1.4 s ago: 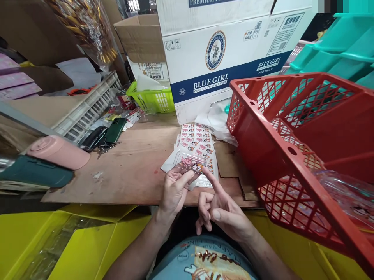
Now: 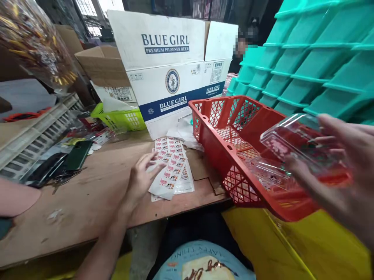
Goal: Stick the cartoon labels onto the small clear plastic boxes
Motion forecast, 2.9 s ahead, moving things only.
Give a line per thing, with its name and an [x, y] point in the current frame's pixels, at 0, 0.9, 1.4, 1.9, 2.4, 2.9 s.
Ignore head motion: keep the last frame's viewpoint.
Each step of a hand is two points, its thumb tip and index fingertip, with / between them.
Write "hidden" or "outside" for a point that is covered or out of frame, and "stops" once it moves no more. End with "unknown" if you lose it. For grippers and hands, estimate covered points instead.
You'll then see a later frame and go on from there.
partly used cartoon label sheet: [167, 176] [168, 189] [168, 183] [172, 190] [140, 170] [140, 170]
cartoon label: hidden [167, 163] [179, 147] [167, 160] [162, 162] [167, 162]
left hand: [166, 171]/[161, 157] [161, 166]/[162, 164] [161, 164]/[160, 163] [167, 164]/[167, 163] [156, 152]/[176, 159] [168, 167]/[170, 166]

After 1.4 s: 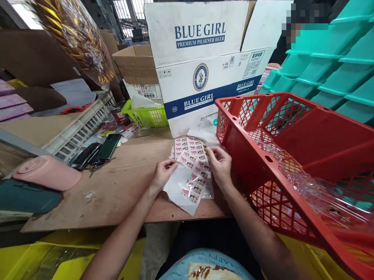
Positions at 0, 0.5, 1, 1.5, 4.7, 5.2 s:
partly used cartoon label sheet: [187, 185] [191, 193] [160, 166] stops
cartoon label: [204, 150] [189, 162] [185, 165] [190, 165] hidden hidden
left hand: [183, 166]/[181, 164] [189, 166]/[189, 165] [180, 154]/[200, 163] [190, 170]/[192, 170] unknown
right hand: [204, 151]/[199, 154] [194, 159]/[192, 163] [191, 166]/[189, 167] [192, 162]/[191, 166] unknown

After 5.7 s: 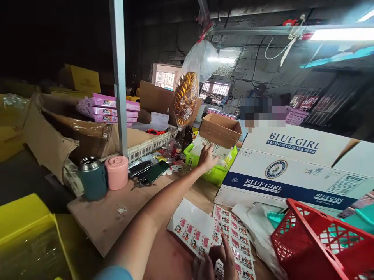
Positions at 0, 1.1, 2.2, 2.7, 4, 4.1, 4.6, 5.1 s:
small clear plastic box: hidden [189, 174] [189, 174] [189, 174] [189, 174] [189, 174] [189, 174] [193, 187]
partly used cartoon label sheet: [192, 228] [203, 227] [227, 242] [222, 241] [216, 239] stops
cartoon label: [220, 226] [246, 221] [255, 228] hidden hidden hidden hidden hidden
left hand: [218, 156]/[214, 144] [202, 228]/[201, 200] [230, 240]/[230, 235] [213, 210]/[215, 212] [215, 141]/[224, 146] [215, 141]/[224, 146] [211, 145]/[220, 149] [198, 170]/[194, 168]
right hand: [212, 254]/[228, 238] [230, 257]/[251, 239] [249, 250]/[258, 237] unknown

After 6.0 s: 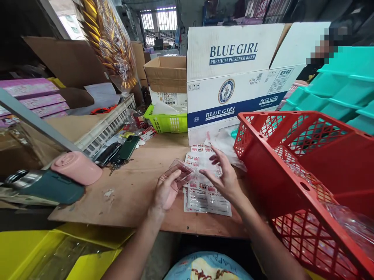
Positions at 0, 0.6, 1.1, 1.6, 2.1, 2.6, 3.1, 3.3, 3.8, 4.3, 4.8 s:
small clear plastic box: [180, 173] [215, 183] [220, 183] [217, 182] [216, 181] [212, 183] [204, 177] [199, 182] [196, 196] hidden hidden
cartoon label: [208, 138] [220, 186] [223, 185] [220, 184] [217, 183] [214, 185] [208, 179] [202, 184] [197, 199] hidden hidden
left hand: [180, 171]/[182, 165] [220, 189]/[214, 178] [226, 191]/[223, 182] [224, 190]/[221, 180] [222, 189]/[219, 179] [210, 180]/[212, 180] [208, 184]/[213, 179] [199, 186]/[207, 180] [183, 189]/[200, 200] [197, 184]/[193, 170] [205, 179]/[202, 161]
right hand: [203, 170]/[212, 148] [243, 213]/[227, 193] [243, 208]/[229, 191] [239, 204]/[225, 189] [233, 202]/[221, 188] [226, 202]/[217, 187] [214, 201]/[219, 180] [219, 202]/[212, 186] [205, 208]/[208, 186] [325, 261]/outside [218, 174]/[217, 160]

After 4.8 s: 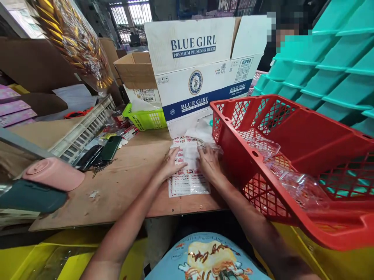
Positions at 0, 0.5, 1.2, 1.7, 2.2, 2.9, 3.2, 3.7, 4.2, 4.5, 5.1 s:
partly used cartoon label sheet: [187, 156] [185, 158] [166, 168] [183, 177] [190, 189] [188, 189] [182, 184] [169, 183] stops
cartoon label: hidden hidden hidden [170, 162] [181, 162] [182, 162] [196, 148] [191, 157] [202, 160] [204, 146] [211, 134]
left hand: [187, 165]/[183, 150] [184, 176]/[182, 183] [162, 173]/[164, 170] [165, 167]/[168, 165] [182, 168]/[181, 168] [181, 167]/[185, 168] [176, 164]/[175, 162] [172, 157]/[190, 161] [192, 162]/[194, 157] [199, 157]/[196, 140] [183, 159]/[185, 157]
right hand: [198, 158]/[196, 147] [190, 173]/[192, 176] [180, 168]/[175, 159] [183, 159]/[186, 145] [185, 161]/[182, 152] [182, 164]/[181, 168] [202, 147]/[199, 151] [196, 160]/[194, 158] [211, 157]/[210, 160] [209, 162]/[209, 150] [196, 163]/[211, 142]

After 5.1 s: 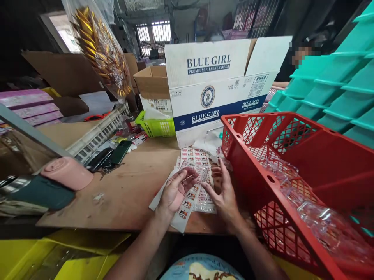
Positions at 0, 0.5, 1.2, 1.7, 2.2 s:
small clear plastic box: [187, 181] [188, 189] [185, 188] stops
cartoon label: [219, 152] [196, 182] [194, 187] [188, 188] [188, 187]
left hand: [188, 175]/[191, 173] [190, 185]/[190, 178] [189, 191]/[186, 180] [190, 192]/[188, 183] [190, 192]/[189, 183]
right hand: [202, 182]/[219, 160] [221, 208]/[206, 187] [214, 205]/[200, 189] [208, 205]/[197, 190] [205, 203]/[196, 191]

